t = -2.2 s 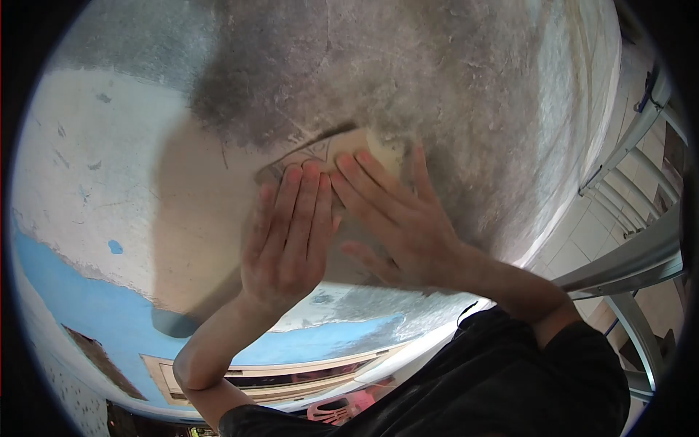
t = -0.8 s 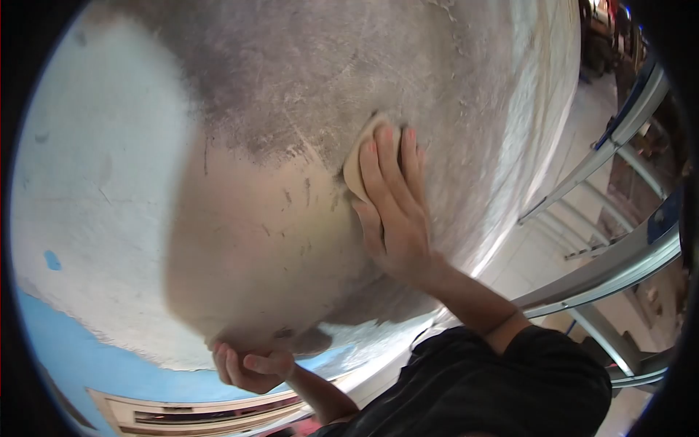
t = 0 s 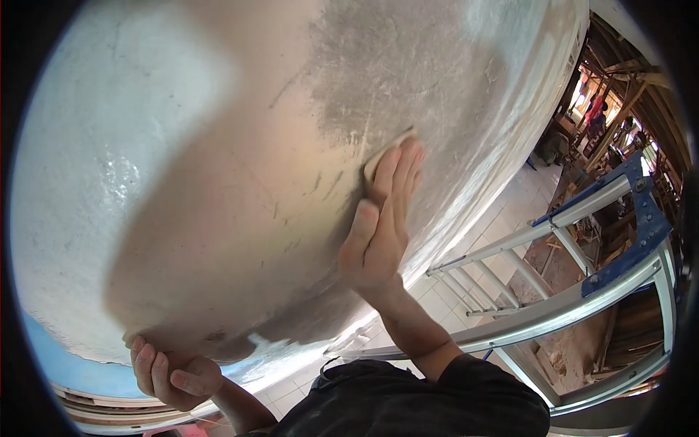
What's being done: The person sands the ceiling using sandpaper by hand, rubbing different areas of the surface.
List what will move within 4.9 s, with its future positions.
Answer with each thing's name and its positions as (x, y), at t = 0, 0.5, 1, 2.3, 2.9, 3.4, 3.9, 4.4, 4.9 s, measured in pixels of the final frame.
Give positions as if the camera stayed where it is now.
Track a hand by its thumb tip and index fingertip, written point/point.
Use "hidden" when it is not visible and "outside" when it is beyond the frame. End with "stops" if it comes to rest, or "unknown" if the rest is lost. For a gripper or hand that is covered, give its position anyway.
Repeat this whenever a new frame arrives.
sandpaper sheet: (388, 164) (378, 198) (363, 227) (369, 228) (391, 179) (401, 161) (393, 180) (380, 214) (374, 213)
left hand: (170, 378)/(151, 353) (170, 381)/(156, 354) (168, 381)/(156, 354) (168, 377)/(162, 353) (169, 377)/(161, 354) (169, 375)/(163, 352) (170, 375)/(165, 355) (167, 377)/(157, 350) (171, 375)/(162, 349)
right hand: (370, 202)/(391, 153) (356, 224)/(372, 179) (341, 249)/(360, 205) (345, 239)/(356, 206) (366, 212)/(378, 174) (372, 200)/(388, 157) (365, 210)/(379, 171) (357, 232)/(370, 196) (350, 238)/(364, 201)

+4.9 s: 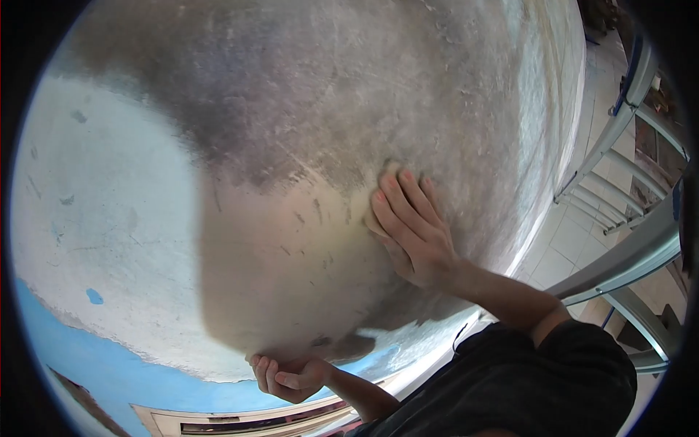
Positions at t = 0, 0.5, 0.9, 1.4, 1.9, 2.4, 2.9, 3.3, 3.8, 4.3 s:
sandpaper sheet: (393, 201) (370, 158) (366, 177) (379, 197) (403, 215) (408, 218) (394, 196) (394, 196) (402, 156) (399, 183)
right hand: (383, 233)/(374, 198) (361, 208)/(350, 165) (358, 223)/(346, 182) (364, 238)/(355, 200) (384, 252)/(389, 202) (383, 254)/(392, 199) (366, 247)/(378, 176) (370, 252)/(384, 179) (374, 216)/(387, 144) (382, 233)/(392, 168)

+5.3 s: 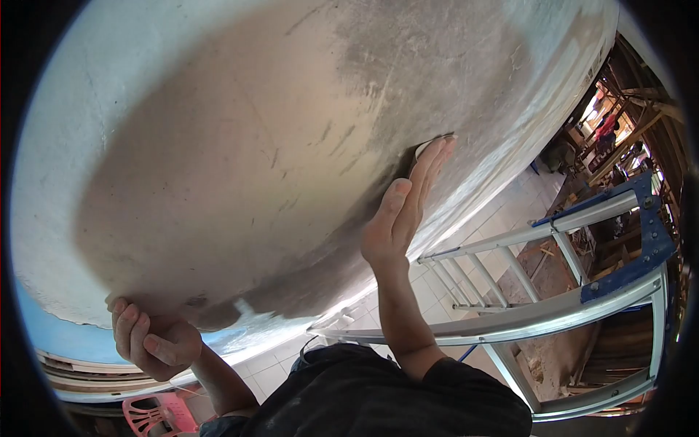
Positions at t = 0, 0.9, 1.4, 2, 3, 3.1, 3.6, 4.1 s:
sandpaper sheet: (428, 153) (394, 175) (357, 223) (400, 165) (355, 233) (354, 245) (356, 290) (304, 282)
left hand: (146, 341)/(136, 314) (143, 340)/(135, 313) (146, 341)/(140, 314) (150, 337)/(143, 311) (171, 332)/(168, 308) (222, 328)/(227, 310) (356, 299)/(351, 281) (299, 296)/(273, 268)
right hand: (393, 186)/(432, 141) (352, 208)/(399, 156) (332, 239)/(362, 196) (363, 200)/(391, 160) (347, 257)/(350, 223) (360, 277)/(353, 250) (402, 311)/(418, 289) (551, 315)/(567, 308)

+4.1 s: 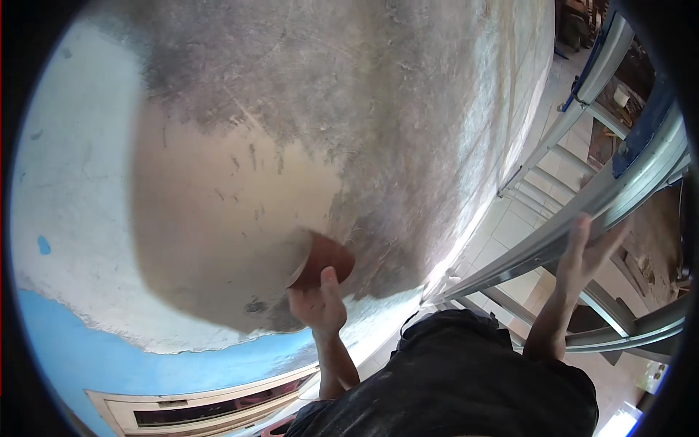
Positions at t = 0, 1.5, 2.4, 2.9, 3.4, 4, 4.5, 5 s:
sandpaper sheet: (321, 262) (255, 309) (257, 304) (295, 275) (374, 246) (269, 129) (272, 166) (255, 164)
left hand: (320, 275)/(293, 260) (259, 301)/(239, 309) (260, 304)/(240, 306) (293, 275)/(271, 254) (367, 265)/(350, 253) (268, 320)/(271, 317) (273, 316)/(274, 315) (273, 317)/(274, 317)
right hand: (593, 209)/(616, 193) (558, 200)/(584, 183) (559, 201)/(583, 182) (607, 282)/(630, 240) (381, 242)/(364, 235) (264, 162)/(260, 108) (269, 200)/(257, 150) (245, 204)/(231, 150)

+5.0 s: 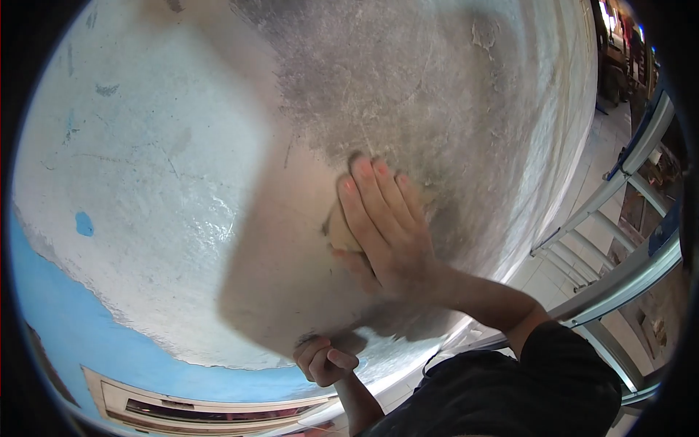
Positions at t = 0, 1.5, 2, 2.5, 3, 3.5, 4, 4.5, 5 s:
sandpaper sheet: (369, 208) (385, 211) (388, 218) (385, 190) (368, 155) (356, 191) (376, 215) (375, 185) (392, 208)
right hand: (349, 244)/(346, 187) (369, 238)/(363, 193) (374, 246)/(372, 201) (349, 244)/(371, 163) (322, 218)/(345, 122) (319, 247)/(334, 162) (346, 247)/(353, 191) (360, 218)/(357, 166) (375, 236)/(381, 188)

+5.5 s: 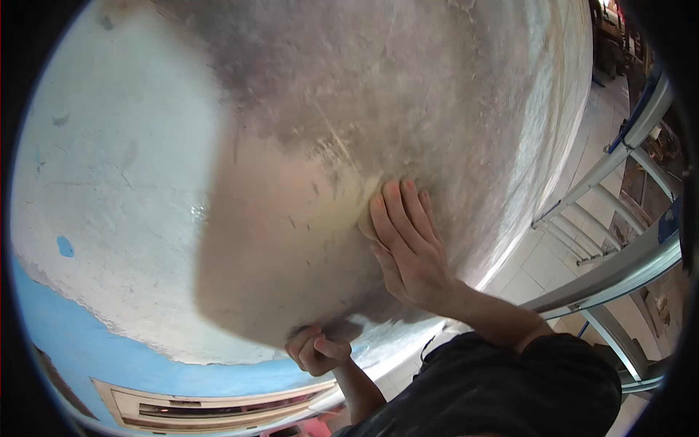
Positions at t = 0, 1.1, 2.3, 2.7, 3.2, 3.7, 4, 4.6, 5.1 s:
sandpaper sheet: (390, 213) (426, 283) (377, 310) (343, 275) (347, 261) (320, 239) (331, 225) (309, 186) (280, 165)
left hand: (316, 339)/(319, 336) (395, 315)/(392, 306) (390, 315)/(377, 295) (354, 281)/(347, 258) (359, 269)/(345, 240) (344, 248)/(314, 215) (350, 227)/(322, 189) (335, 200)/(328, 153) (326, 174)/(306, 121)
right hand: (378, 245)/(376, 202) (435, 274)/(426, 273) (465, 276)/(456, 273) (467, 275)/(458, 271) (471, 270)/(461, 266) (477, 266)/(467, 263) (479, 264)/(466, 263) (487, 261)/(470, 261) (493, 259)/(474, 260)

